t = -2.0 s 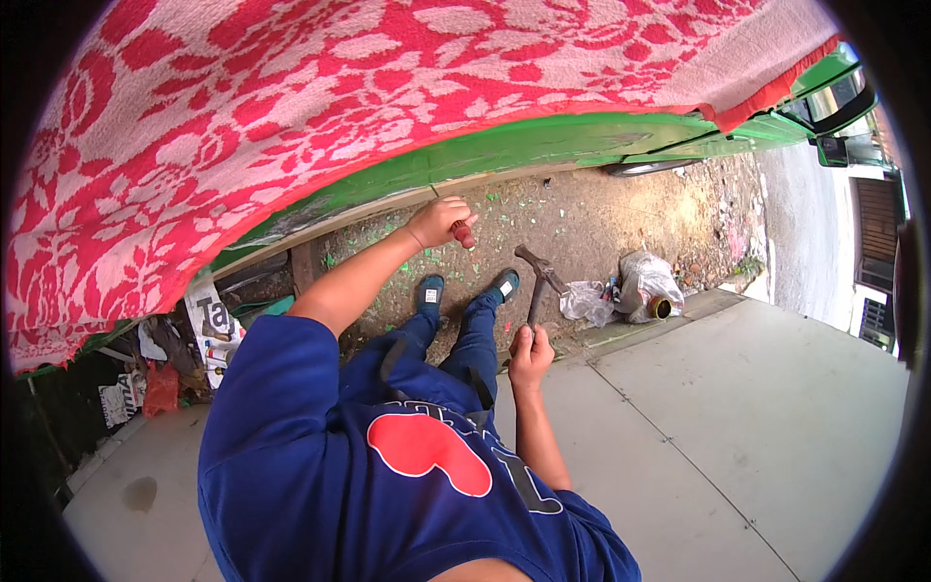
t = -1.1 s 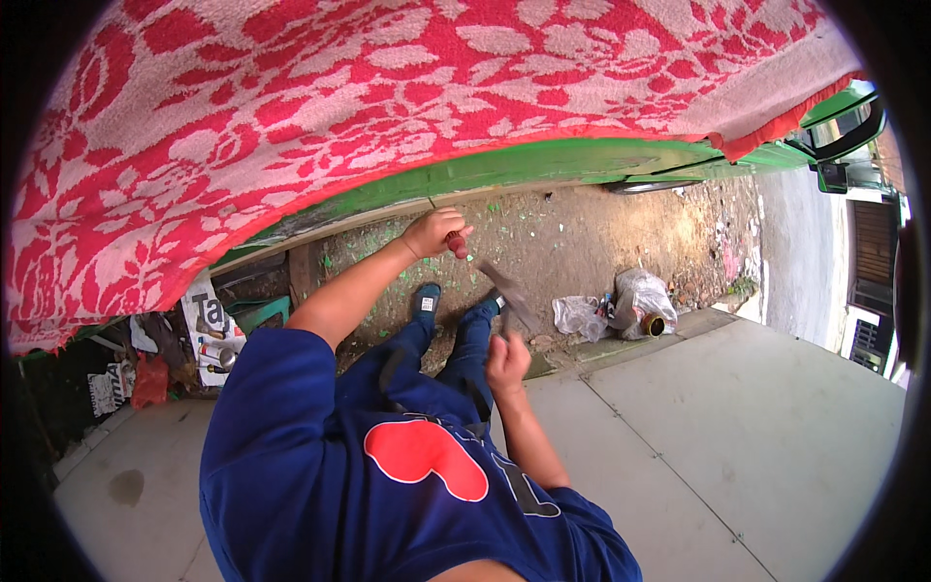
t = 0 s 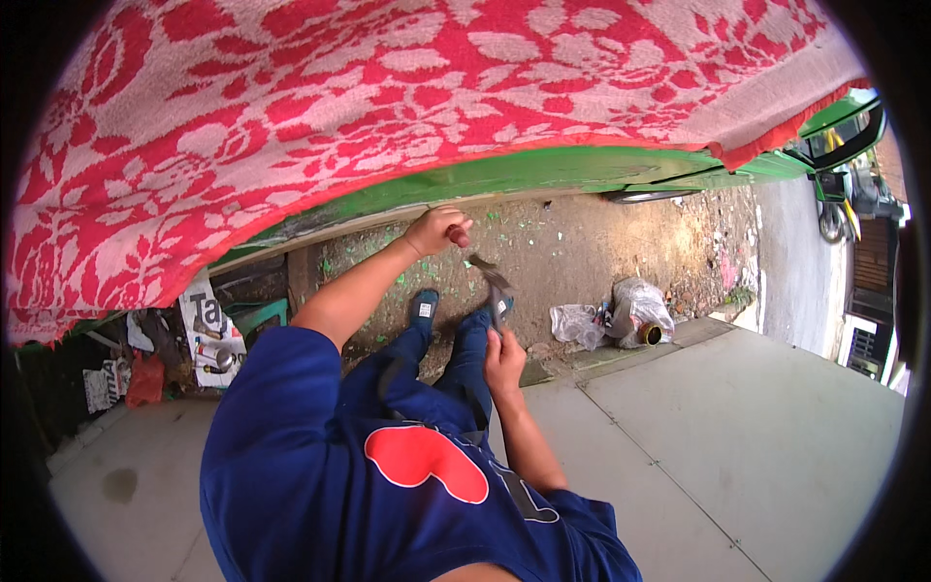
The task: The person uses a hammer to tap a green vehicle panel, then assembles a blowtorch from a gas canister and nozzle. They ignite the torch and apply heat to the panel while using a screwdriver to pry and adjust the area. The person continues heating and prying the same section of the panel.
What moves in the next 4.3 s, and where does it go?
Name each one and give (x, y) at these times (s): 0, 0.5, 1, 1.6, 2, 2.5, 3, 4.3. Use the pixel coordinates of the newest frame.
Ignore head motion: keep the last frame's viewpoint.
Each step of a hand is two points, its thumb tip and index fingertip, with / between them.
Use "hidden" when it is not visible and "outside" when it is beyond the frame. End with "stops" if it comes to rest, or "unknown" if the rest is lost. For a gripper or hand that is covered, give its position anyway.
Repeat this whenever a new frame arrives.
metal hammer with dark handle: (495, 301) (508, 300) (510, 290) (521, 291) (521, 293) (524, 248) (442, 258) (209, 311)
red-handled screwdriver: (452, 230) (453, 236) (456, 231) (451, 242) (444, 240) (375, 255) (327, 366) (236, 381)
left hand: (470, 226)/(450, 228) (475, 233)/(453, 233) (475, 229)/(453, 229) (469, 240)/(450, 239) (463, 237)/(440, 236) (393, 258)/(374, 259) (335, 356)/(330, 360) (229, 379)/(231, 377)
right hand: (491, 331)/(493, 329) (501, 340)/(502, 338) (505, 328)/(502, 334) (510, 329)/(506, 335) (515, 332)/(512, 335) (535, 286)/(534, 284) (476, 275)/(478, 271) (236, 307)/(232, 294)

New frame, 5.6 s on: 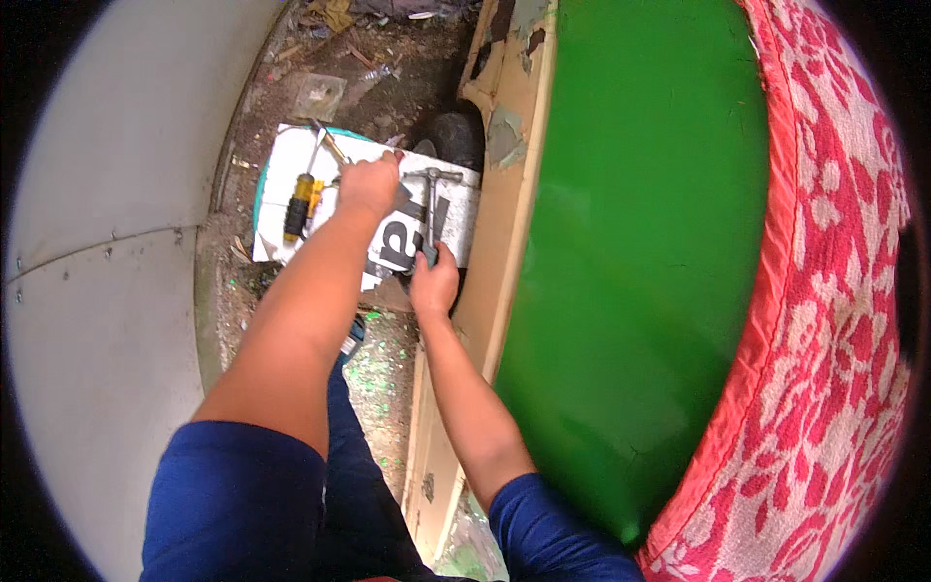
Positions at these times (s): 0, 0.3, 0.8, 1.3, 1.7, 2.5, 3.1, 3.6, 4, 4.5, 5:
red-handled screwdriver: (390, 169) (386, 176) (390, 177) (373, 195) stops
gas canister blowtorch: (336, 196) (336, 196) (336, 196) (336, 196) (336, 196) (335, 229) (350, 231) (389, 224) (407, 232) (364, 264) (320, 273)
left hand: (385, 180)/(382, 168) (382, 187)/(384, 170) (387, 191)/(391, 168) (367, 187)/(363, 156) (316, 188)/(309, 162) (273, 220)/(268, 201) (270, 229)/(266, 211) (269, 223)/(263, 202) (267, 218)/(266, 201) (266, 230)/(273, 210) (260, 258)/(271, 229)
right hand: (421, 253)/(438, 242) (415, 259)/(433, 247) (421, 259)/(440, 247) (419, 261)/(435, 246) (416, 264)/(437, 247) (320, 256)/(362, 242) (332, 264)/(379, 246) (367, 259)/(415, 241) (388, 269)/(426, 253) (402, 292)/(389, 263) (376, 261)/(343, 266)

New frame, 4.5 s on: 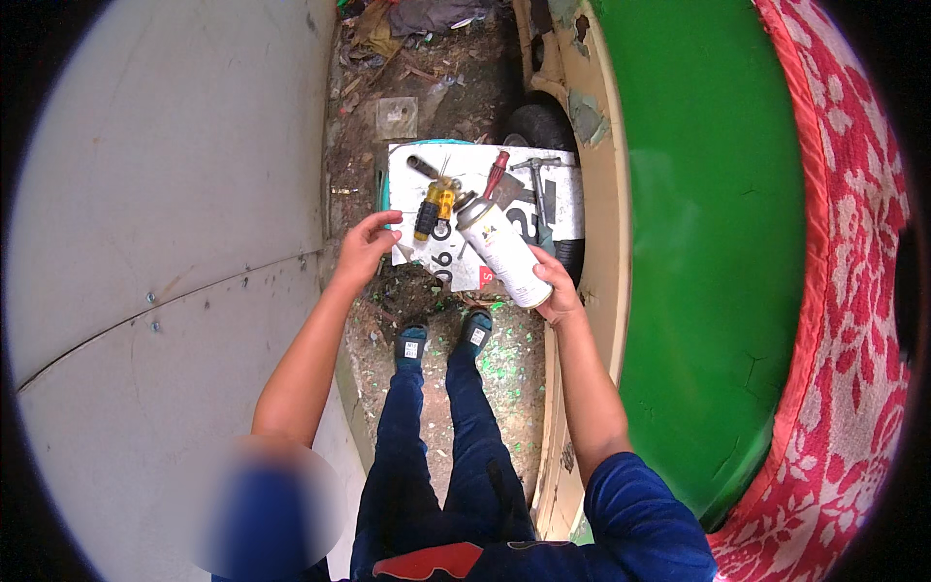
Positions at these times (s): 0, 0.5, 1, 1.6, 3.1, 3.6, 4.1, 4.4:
gas canister blowtorch: (498, 247) (447, 266) (433, 277) (420, 272) (341, 279) (316, 327) (318, 549) outside
yellow lighter: (447, 205) (447, 205) (447, 205) (447, 205) (451, 201) (491, 225) (603, 350) (659, 439)
left hand: (398, 235)/(399, 217) (400, 259)/(402, 234) (389, 268)/(396, 241) (383, 267)/(384, 248) (348, 263)/(331, 240) (340, 287)/(325, 257) (375, 359)/(356, 291) (454, 439)/(426, 337)
right hand: (534, 266)/(514, 245) (504, 244)/(473, 256) (491, 244)/(456, 267) (490, 247)/(468, 242) (447, 232)/(455, 206) (476, 239)/(487, 220) (626, 300)/(592, 317) (693, 388)/(659, 390)

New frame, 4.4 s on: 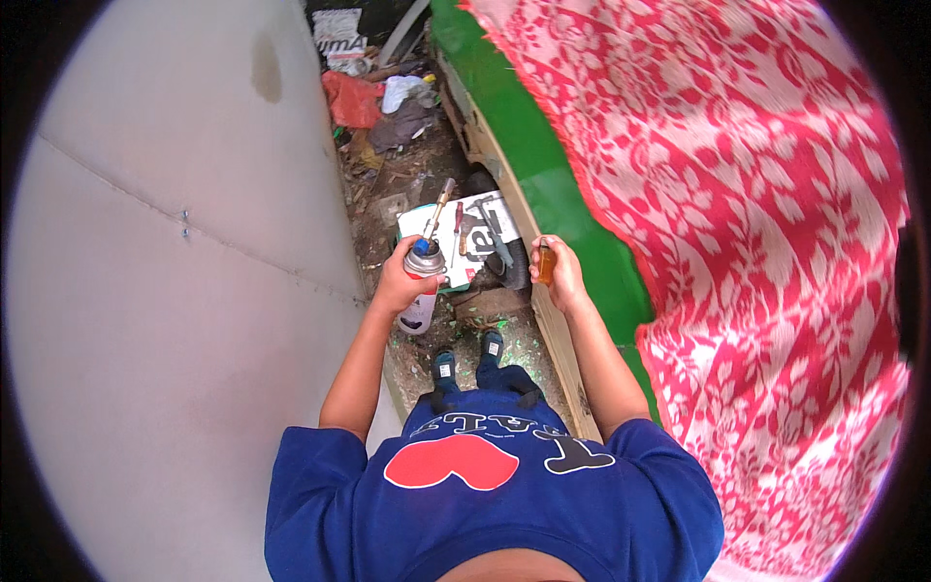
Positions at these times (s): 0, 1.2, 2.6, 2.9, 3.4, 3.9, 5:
gas canister blowtorch: (422, 284) (514, 416) (499, 414) (502, 414) (499, 419) (497, 440) (491, 452)
yellow lighter: (545, 265) hidden hidden hidden (576, 407) (572, 384) (550, 374)
left hand: (444, 279)/(425, 242) (526, 423)/(512, 395) (512, 421)/(495, 396) (516, 423)/(497, 395) (513, 430)/(500, 398) (508, 453)/(501, 418) (507, 460)/(499, 434)
right hand: (550, 237)/(536, 247) (553, 402)/(549, 400) (531, 404)/(534, 399) (534, 411)/(537, 404) (570, 392)/(557, 390) (574, 370)/(560, 368) (549, 362)/(545, 384)

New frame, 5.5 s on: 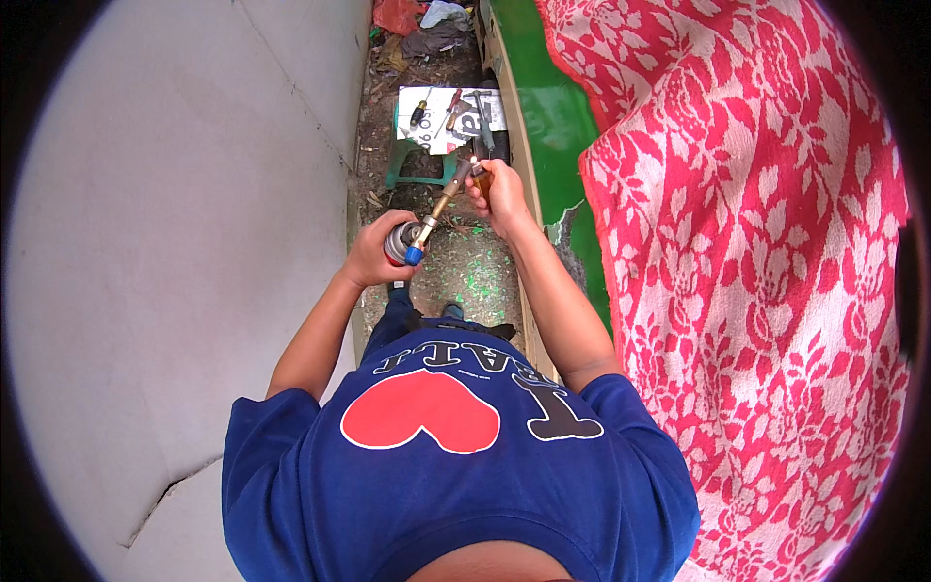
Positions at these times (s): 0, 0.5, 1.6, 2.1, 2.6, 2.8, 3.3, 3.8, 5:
gas canister blowtorch: (402, 244) (404, 241) (414, 219) (414, 215) (416, 216) (416, 214) (418, 213) (420, 221) (377, 250)
yellow lighter: (483, 179) (496, 200) (472, 212) (468, 212) (474, 215) (468, 227) (472, 227) (479, 223) (536, 232)
left hand: (416, 266)/(413, 222) (415, 259)/(412, 217) (427, 232)/(413, 196) (427, 229)/(413, 190) (431, 228)/(414, 189) (431, 226)/(415, 187) (433, 225)/(415, 185) (435, 235)/(418, 191) (393, 268)/(374, 230)
right hand: (484, 162)/(470, 181) (501, 177)/(481, 191) (437, 228)/(458, 217) (436, 228)/(463, 218) (448, 219)/(460, 214) (454, 214)/(461, 211) (456, 210)/(465, 211) (456, 220)/(469, 213) (517, 219)/(529, 218)

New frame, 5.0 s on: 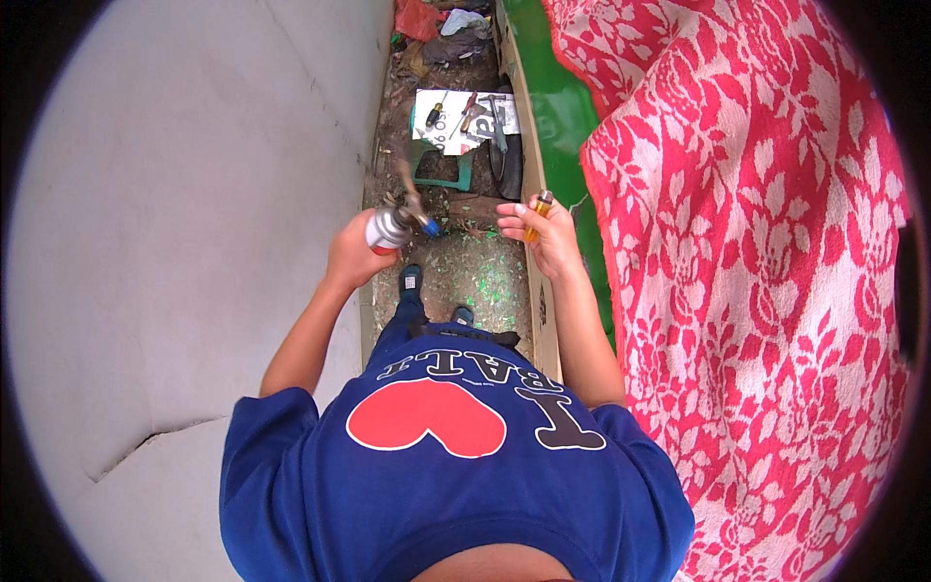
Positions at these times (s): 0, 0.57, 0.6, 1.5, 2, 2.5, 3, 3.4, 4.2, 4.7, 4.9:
gas canister blowtorch: (383, 233) (389, 249) (391, 245) (393, 223) (398, 219) (407, 200) (407, 196) (411, 203) (408, 227) stops
yellow lighter: (537, 218) (539, 227) (540, 229) (533, 216) (508, 209) (472, 200) (464, 208) (465, 200) (480, 158) stops
left hand: (397, 251)/(380, 214) (405, 259)/(386, 221) (407, 262)/(388, 222) (401, 250)/(392, 206) (412, 240)/(400, 199) (416, 222)/(400, 180) (415, 218)/(403, 174) (417, 223)/(405, 183) (416, 256)/(420, 205) stops
right hand: (518, 205)/(530, 205) (530, 211)/(532, 212) (530, 214)/(531, 215) (520, 205)/(525, 203) (501, 180)/(496, 196) (445, 194)/(451, 207) (441, 189)/(433, 204) (439, 205)/(451, 210) (480, 136)/(472, 161) (479, 141)/(465, 161) (478, 142)/(464, 164)

